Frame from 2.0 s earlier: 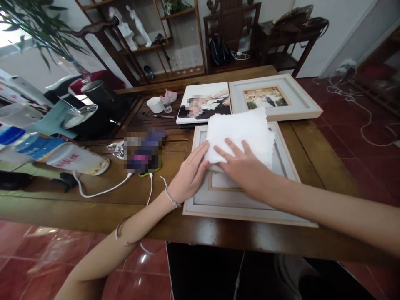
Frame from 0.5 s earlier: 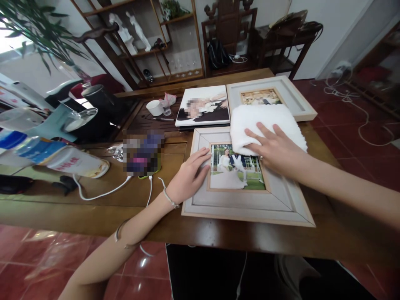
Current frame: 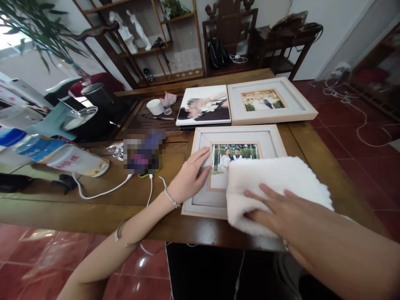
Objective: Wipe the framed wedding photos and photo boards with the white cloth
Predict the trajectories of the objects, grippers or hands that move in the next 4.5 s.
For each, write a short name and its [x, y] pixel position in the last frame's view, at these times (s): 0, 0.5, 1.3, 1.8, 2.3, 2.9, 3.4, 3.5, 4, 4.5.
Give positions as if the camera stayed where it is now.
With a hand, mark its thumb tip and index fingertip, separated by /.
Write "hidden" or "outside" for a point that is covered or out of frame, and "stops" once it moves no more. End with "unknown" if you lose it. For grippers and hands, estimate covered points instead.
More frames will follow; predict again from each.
white fluffy cloth: [275, 192] [265, 128] [267, 131] [276, 168] [267, 141] [274, 181] [267, 142] [264, 132] [277, 171] [271, 167]
right hand: [278, 224]/[243, 213] [265, 150]/[240, 142] [272, 158]/[241, 145] [276, 202]/[243, 193] [270, 163]/[239, 157] [286, 215]/[249, 212] [275, 165]/[241, 162] [273, 152]/[242, 148] [278, 204]/[242, 196] [278, 193]/[239, 184]

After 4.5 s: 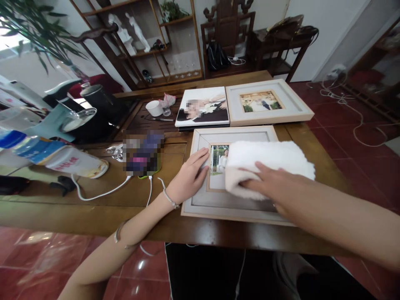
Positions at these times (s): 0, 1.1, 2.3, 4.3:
white fluffy cloth: [267, 167] [259, 155] [250, 143] hidden
right hand: [274, 192]/[237, 184] [266, 175]/[230, 171] [255, 164]/[227, 159] unknown

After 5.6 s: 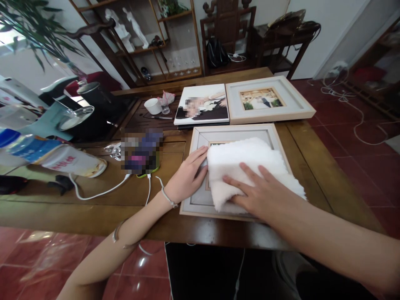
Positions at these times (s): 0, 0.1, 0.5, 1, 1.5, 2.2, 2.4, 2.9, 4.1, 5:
white fluffy cloth: [250, 174] [249, 161] [249, 152] [255, 186] [250, 171] [254, 177] [250, 166] [247, 154] [254, 187] [266, 207]
right hand: [240, 194]/[226, 196] [243, 184]/[227, 183] [249, 174]/[229, 172] [243, 211]/[238, 214] [243, 192]/[228, 195] [239, 201]/[231, 203] [244, 187]/[228, 188] [257, 170]/[228, 165] [251, 200]/[226, 202] [261, 225]/[235, 224]

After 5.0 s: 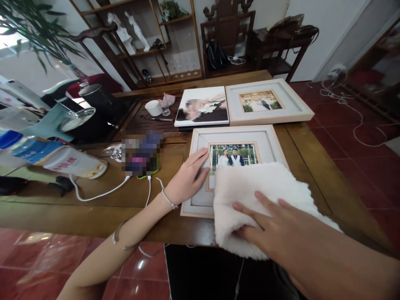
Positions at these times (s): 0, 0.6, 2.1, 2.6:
white fluffy cloth: [266, 208] [248, 149] [247, 206] [232, 142]
left hand: [209, 168]/[213, 153] [207, 167]/[213, 153] [205, 165]/[213, 153] [202, 163]/[204, 142]
right hand: [260, 227]/[234, 225] [249, 168]/[226, 164] [241, 232]/[221, 233] [225, 166]/[210, 162]

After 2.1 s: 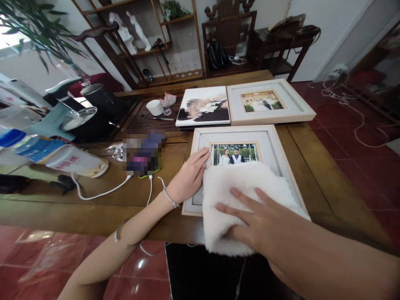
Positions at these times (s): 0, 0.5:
white fluffy cloth: [249, 205] [233, 142]
left hand: [206, 164]/[215, 152] [204, 162]/[206, 141]
right hand: [242, 232]/[222, 232] [226, 165]/[212, 162]

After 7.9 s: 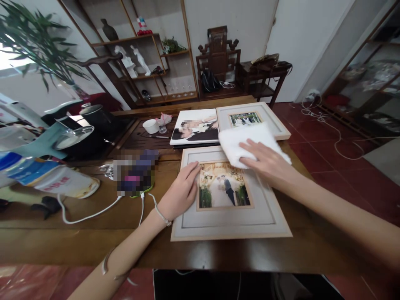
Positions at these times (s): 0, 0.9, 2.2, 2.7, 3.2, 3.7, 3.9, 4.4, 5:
white fluffy cloth: [251, 145] [247, 153] [265, 206] [253, 153] [258, 195] [253, 160] [251, 156] [253, 199] [253, 182]
right hand: [258, 160]/[240, 159] [248, 168]/[230, 164] [255, 244]/[229, 225] [256, 169]/[234, 161] [263, 233]/[231, 220] [252, 180]/[231, 170] [248, 177]/[229, 168] [249, 227]/[223, 214] [246, 216]/[222, 201]

